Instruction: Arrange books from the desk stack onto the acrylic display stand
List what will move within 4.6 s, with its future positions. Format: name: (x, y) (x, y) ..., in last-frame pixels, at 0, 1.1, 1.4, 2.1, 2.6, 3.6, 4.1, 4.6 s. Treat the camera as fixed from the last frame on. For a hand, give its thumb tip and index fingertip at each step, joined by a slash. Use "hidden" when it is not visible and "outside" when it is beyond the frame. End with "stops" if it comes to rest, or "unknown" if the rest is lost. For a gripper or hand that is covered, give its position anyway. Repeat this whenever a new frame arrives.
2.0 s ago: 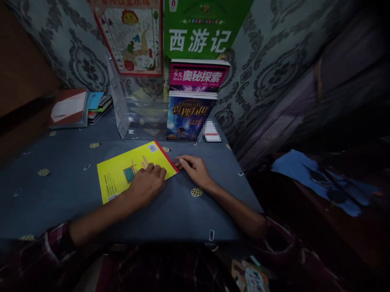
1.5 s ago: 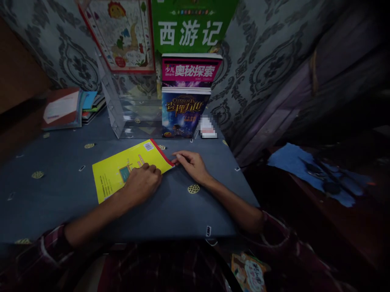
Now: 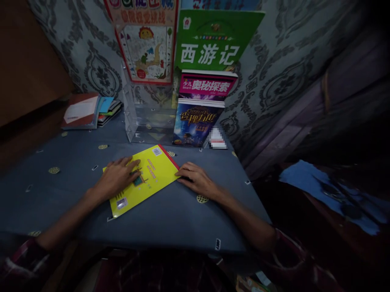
yellow workbook: (141, 176) (148, 184) (148, 185) (147, 192) (148, 184) (149, 184) (155, 186) (158, 153)
left hand: (138, 171)/(139, 161) (156, 228)/(160, 211) (155, 227)/(157, 218) (153, 228)/(155, 224) (135, 180)/(137, 170) (132, 168)/(138, 154) (139, 173)/(147, 163) (137, 153)/(141, 153)
right hand: (177, 179)/(173, 178) (171, 171)/(166, 169) (164, 193)/(159, 190) (165, 224)/(162, 228) (169, 201)/(163, 189) (176, 169)/(174, 159) (179, 178)/(172, 168) (181, 160)/(173, 157)

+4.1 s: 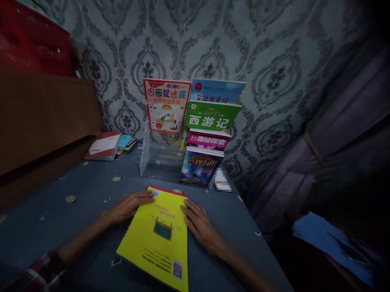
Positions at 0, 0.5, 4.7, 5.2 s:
yellow workbook: (161, 227) (168, 192) (169, 92) (169, 101)
left hand: (147, 210)/(155, 200) (150, 190)/(153, 190) (153, 97)/(153, 95) (154, 106)/(151, 102)
right hand: (186, 221)/(179, 208) (189, 202)/(181, 197) (186, 81)/(187, 79) (187, 86)/(187, 84)

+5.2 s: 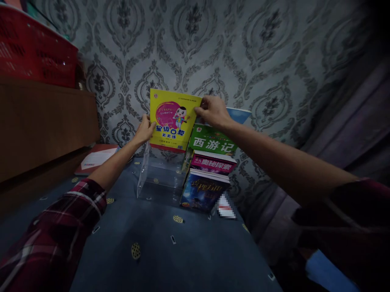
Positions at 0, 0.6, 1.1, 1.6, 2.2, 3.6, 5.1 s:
left hand: (156, 123)/(153, 119) (155, 127)/(155, 125) (155, 128)/(156, 126) (155, 128)/(156, 127) (155, 128)/(156, 125) (156, 122)/(157, 124) (161, 126)/(156, 121)
right hand: (192, 109)/(192, 106) (196, 108)/(194, 101) (193, 103)/(190, 102) (193, 103)/(191, 101) (195, 105)/(191, 99) (200, 109)/(192, 107) (203, 111)/(194, 107)

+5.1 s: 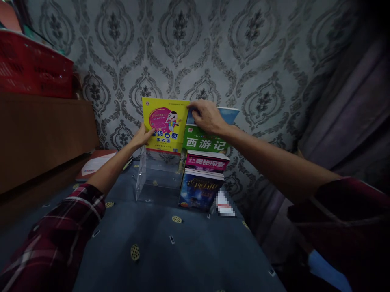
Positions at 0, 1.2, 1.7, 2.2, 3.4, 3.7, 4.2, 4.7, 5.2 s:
left hand: (155, 129)/(151, 125) (153, 114)/(141, 104) (181, 103)/(180, 103) (184, 101)/(181, 103) (153, 114)/(155, 105) (110, 180)/(107, 173) (108, 176)/(103, 169) (106, 177)/(102, 174) (100, 175)/(98, 177)
right hand: (193, 112)/(185, 109) (204, 125)/(195, 122) (201, 111)/(197, 107) (204, 111)/(196, 108) (185, 183)/(172, 182) (173, 247)/(165, 252) (174, 241)/(166, 248) (174, 243)/(166, 249) (174, 245)/(166, 250)

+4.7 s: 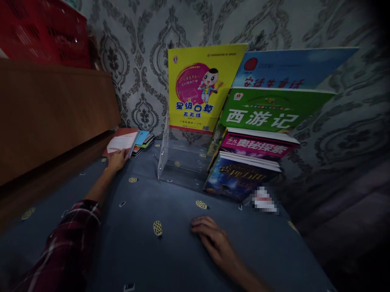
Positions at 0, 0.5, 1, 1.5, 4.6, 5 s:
red-brown book with white panel: (122, 142) (121, 143) (122, 148) (122, 155) (139, 208) (166, 240)
left hand: (129, 155)/(126, 152) (123, 152)/(122, 154) (124, 156)/(115, 151) (118, 164)/(112, 157) (122, 194)/(119, 185) (135, 216)/(133, 204)
right hand: (200, 231)/(190, 235) (199, 232)/(190, 235) (199, 231)/(190, 235) (198, 231)/(190, 235) (202, 229)/(192, 228) (207, 230)/(197, 221)

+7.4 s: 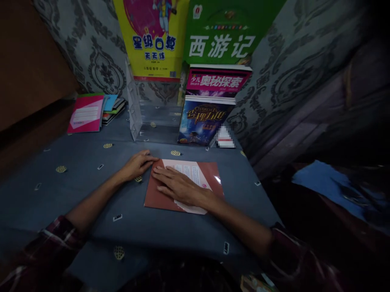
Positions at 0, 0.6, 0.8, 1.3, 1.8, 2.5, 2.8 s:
left hand: (153, 162)/(159, 160) (157, 165)/(159, 160) (157, 164)/(160, 161) (158, 164)/(159, 163) (168, 170)/(168, 168) (222, 221)/(227, 209) (217, 198)/(218, 182)
right hand: (156, 189)/(148, 176) (184, 182)/(180, 166) (195, 179)/(193, 165) (201, 176)/(198, 164) (215, 162)/(206, 157) (218, 159)/(207, 156) (218, 159)/(207, 156)

